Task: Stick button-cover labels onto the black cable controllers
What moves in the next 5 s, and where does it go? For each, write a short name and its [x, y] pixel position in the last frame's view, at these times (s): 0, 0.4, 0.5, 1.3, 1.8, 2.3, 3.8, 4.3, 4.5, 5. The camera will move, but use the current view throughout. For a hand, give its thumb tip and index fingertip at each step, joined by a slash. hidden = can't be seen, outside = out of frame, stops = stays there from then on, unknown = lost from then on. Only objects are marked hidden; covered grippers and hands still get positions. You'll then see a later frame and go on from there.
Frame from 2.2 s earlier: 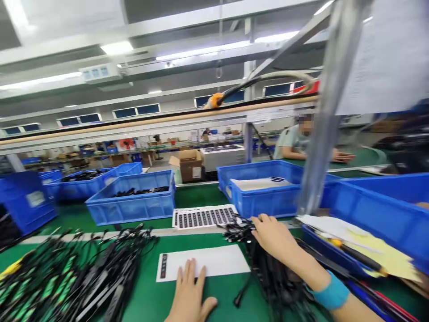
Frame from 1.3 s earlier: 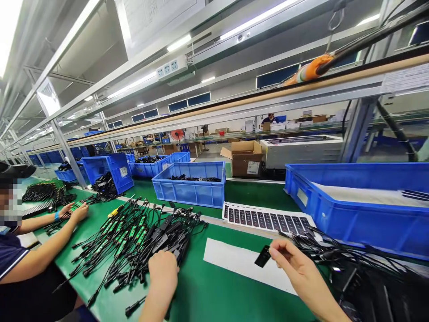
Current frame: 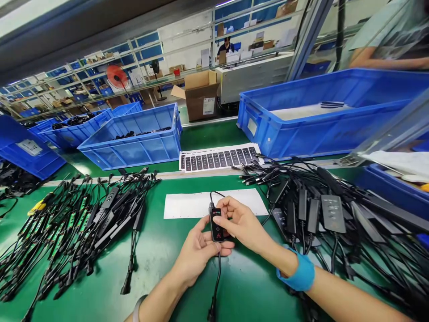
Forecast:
black button-cover label: [218, 224] [218, 225] [218, 225] [218, 225] [218, 224] [218, 224] [224, 214] [219, 223] stops
right hand: [213, 217]/[218, 211] [214, 217]/[218, 212] [214, 218]/[218, 212] [214, 217]/[218, 212] [215, 214]/[220, 210] [214, 215]/[220, 211] [221, 207]/[225, 204] [216, 215]/[221, 211] stops

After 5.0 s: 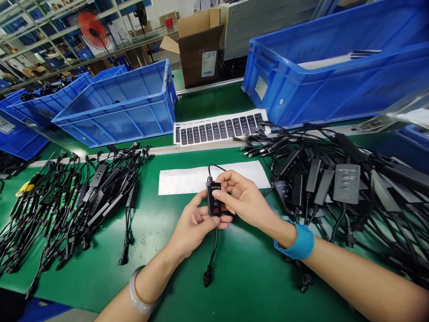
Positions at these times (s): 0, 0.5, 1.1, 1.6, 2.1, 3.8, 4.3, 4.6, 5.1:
white label backing sheet: [213, 178] [213, 178] [213, 178] [213, 178] [213, 178] [202, 74] hidden hidden hidden
sheet of black labels: [220, 130] [220, 130] [220, 130] [220, 130] [220, 130] [220, 130] [211, 125] [210, 123] [198, 187]
left hand: [227, 217]/[218, 193] [227, 217]/[218, 193] [227, 214]/[218, 193] [226, 214]/[218, 193] [229, 214]/[228, 214] unknown
right hand: [213, 191]/[217, 186] [213, 190]/[217, 185] [213, 192]/[216, 186] [210, 195]/[216, 175] [211, 183]/[219, 204] [247, 57]/[238, 63] [214, 121]/[212, 107] [208, 124]/[206, 118] [175, 213]/[184, 215]

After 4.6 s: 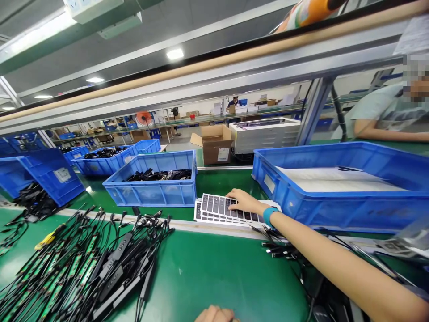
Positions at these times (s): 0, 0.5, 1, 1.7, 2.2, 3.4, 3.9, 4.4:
sheet of black labels: [231, 209] [232, 301] outside outside outside outside outside outside
right hand: [229, 207]/[226, 201] outside outside outside outside outside outside outside

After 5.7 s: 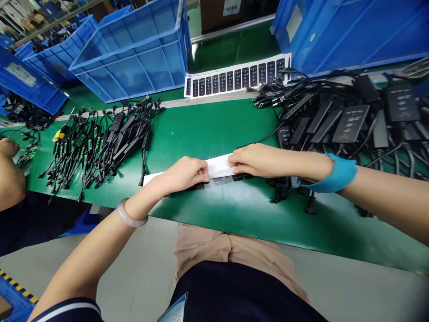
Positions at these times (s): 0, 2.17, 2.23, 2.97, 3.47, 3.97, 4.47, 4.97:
sheet of black labels: [211, 171] [197, 120] [198, 115] [192, 113] stops
black button-cover label: hidden hidden hidden hidden [233, 106] [222, 128] stops
black cable controller: hidden hidden hidden [105, 75] [215, 127] [219, 133] stops
left hand: [206, 177]/[203, 178] [151, 131]/[159, 133] [147, 129]/[149, 125] [100, 64]/[113, 71] [227, 133]/[222, 124] [229, 143]/[227, 128] stops

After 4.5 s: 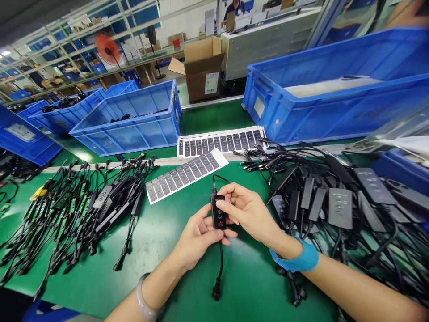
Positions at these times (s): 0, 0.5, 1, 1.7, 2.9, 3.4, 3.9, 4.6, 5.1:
sheet of black labels: [187, 175] [187, 175] [187, 175] [187, 175] [187, 175] [190, 182] [198, 180] stops
black cable controller: [218, 212] [218, 212] [218, 213] [221, 215] hidden hidden hidden [364, 188] [364, 188]
black button-cover label: hidden hidden hidden hidden hidden [231, 153] [229, 163] [215, 183] [211, 208]
black cable controller: hidden hidden hidden hidden hidden hidden [137, 186] [204, 206] [210, 208]
left hand: [231, 232]/[225, 203] [231, 228]/[226, 203] [233, 227]/[228, 204] [231, 225]/[235, 231] [196, 203]/[194, 187] [171, 196]/[170, 184] [142, 188]/[142, 189] [218, 223]/[207, 192] [221, 226]/[211, 194]
right hand: [216, 202]/[219, 199] [215, 202]/[218, 199] [215, 202]/[216, 200] [213, 202]/[223, 215] [264, 157]/[260, 154] [238, 146]/[240, 148] [240, 157]/[244, 155] [223, 177]/[225, 176] [207, 196]/[208, 194]

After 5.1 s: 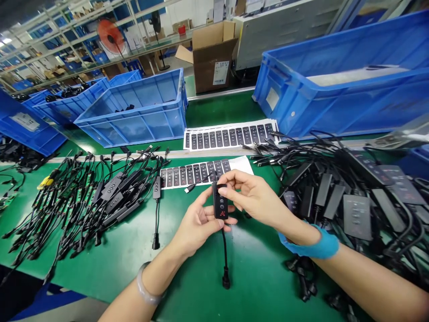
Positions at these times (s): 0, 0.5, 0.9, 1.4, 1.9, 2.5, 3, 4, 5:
black cable controller: [157, 187] [157, 187] [157, 187] [157, 187] [157, 187] [157, 187] [157, 187] [157, 187] [157, 164]
left hand: [232, 220]/[220, 187] [232, 220]/[219, 186] [232, 219]/[218, 186] [232, 217]/[219, 187] [233, 218]/[221, 188] [236, 217]/[233, 217] [224, 204]/[230, 215] [207, 203]/[203, 184] [162, 172]/[159, 167]
right hand: [218, 188]/[219, 187] [219, 189]/[220, 188] [219, 188]/[219, 188] [219, 190]/[217, 187] [219, 190]/[219, 183] [212, 201]/[221, 201] [218, 199]/[217, 200] [245, 159]/[240, 157] [247, 150]/[252, 152]

